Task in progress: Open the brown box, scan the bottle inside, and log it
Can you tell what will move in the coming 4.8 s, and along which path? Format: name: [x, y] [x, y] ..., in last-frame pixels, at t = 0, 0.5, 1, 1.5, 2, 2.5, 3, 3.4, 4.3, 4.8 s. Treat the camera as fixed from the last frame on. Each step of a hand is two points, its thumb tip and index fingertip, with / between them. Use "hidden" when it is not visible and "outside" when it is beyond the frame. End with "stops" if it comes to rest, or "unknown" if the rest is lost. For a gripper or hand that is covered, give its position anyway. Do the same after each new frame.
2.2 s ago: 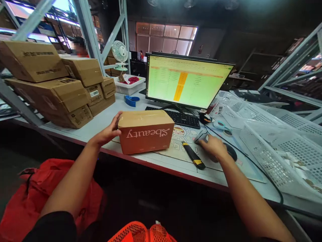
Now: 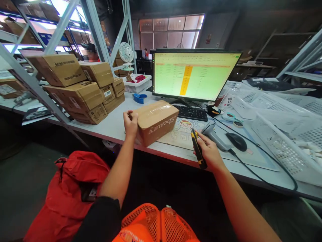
black and yellow utility knife: [198, 149] [199, 133] [184, 124] [186, 105] [131, 105] [168, 123] [199, 138] [196, 137] [186, 134] [186, 134]
left hand: [138, 113]/[133, 112] [159, 119]/[153, 109] [150, 118]/[147, 113] [154, 120]/[149, 116] [157, 118]/[150, 117] [157, 119]/[151, 117] [156, 119]/[150, 117] [154, 118]/[149, 117] [157, 110]/[151, 111] [146, 133]/[143, 127]
right hand: [195, 137]/[194, 130] [189, 125]/[191, 119] [175, 117]/[174, 112] [185, 111]/[183, 101] [140, 104]/[136, 106] [188, 112]/[184, 116] [190, 127]/[188, 125] [148, 110]/[151, 103] [158, 88]/[162, 92] [160, 98]/[163, 102]

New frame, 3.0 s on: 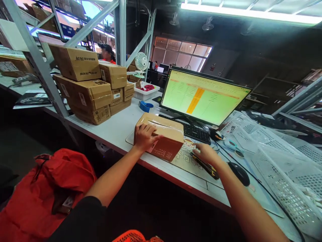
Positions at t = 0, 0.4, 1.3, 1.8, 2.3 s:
black and yellow utility knife: [205, 165] [203, 164] [197, 161] stops
left hand: [163, 135]/[156, 131] [162, 134]/[156, 130] [166, 126]/[158, 124] [154, 150]/[150, 142] [155, 125]/[157, 129]
right hand: [193, 148]/[192, 145] [156, 123]/[159, 116] [168, 103]/[171, 107] [167, 113]/[169, 117] [176, 130]/[165, 130]

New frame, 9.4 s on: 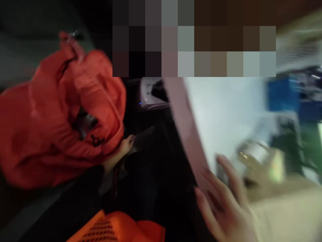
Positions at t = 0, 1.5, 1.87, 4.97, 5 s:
left hand: [134, 139]/[135, 138] outside outside unknown
right hand: [195, 187]/[201, 166] outside outside outside outside

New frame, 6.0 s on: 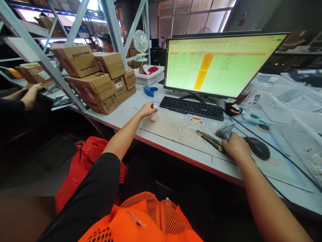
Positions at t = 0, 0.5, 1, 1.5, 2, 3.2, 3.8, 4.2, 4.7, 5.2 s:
gray barcode scanner: [227, 134] [208, 137] [205, 134] [201, 134] [206, 134] [222, 133] [226, 139] stops
small bottle with white cap: [153, 114] [179, 119] [177, 119] [180, 121] [180, 119] [168, 119] [170, 121] stops
left hand: [157, 110]/[155, 109] [183, 116]/[177, 114] [181, 117]/[176, 115] [181, 114]/[177, 115] [184, 111]/[177, 113] [172, 117]/[169, 115] [143, 121]/[139, 115] [158, 128]/[154, 122] stops
right hand: [224, 139]/[230, 135] [206, 144]/[210, 145] [203, 141]/[205, 140] [201, 141]/[203, 143] [204, 142]/[207, 144] [220, 137]/[226, 134] [251, 146]/[256, 139] [249, 145]/[251, 138] stops

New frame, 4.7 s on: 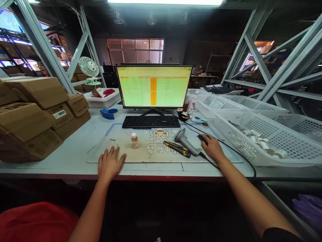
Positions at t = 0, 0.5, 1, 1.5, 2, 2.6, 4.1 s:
left hand: [123, 154]/[117, 147] [123, 153]/[117, 147] [123, 153]/[117, 147] [123, 153]/[118, 147] [160, 147]/[163, 147] [177, 127]/[173, 123] [136, 126]/[135, 120]

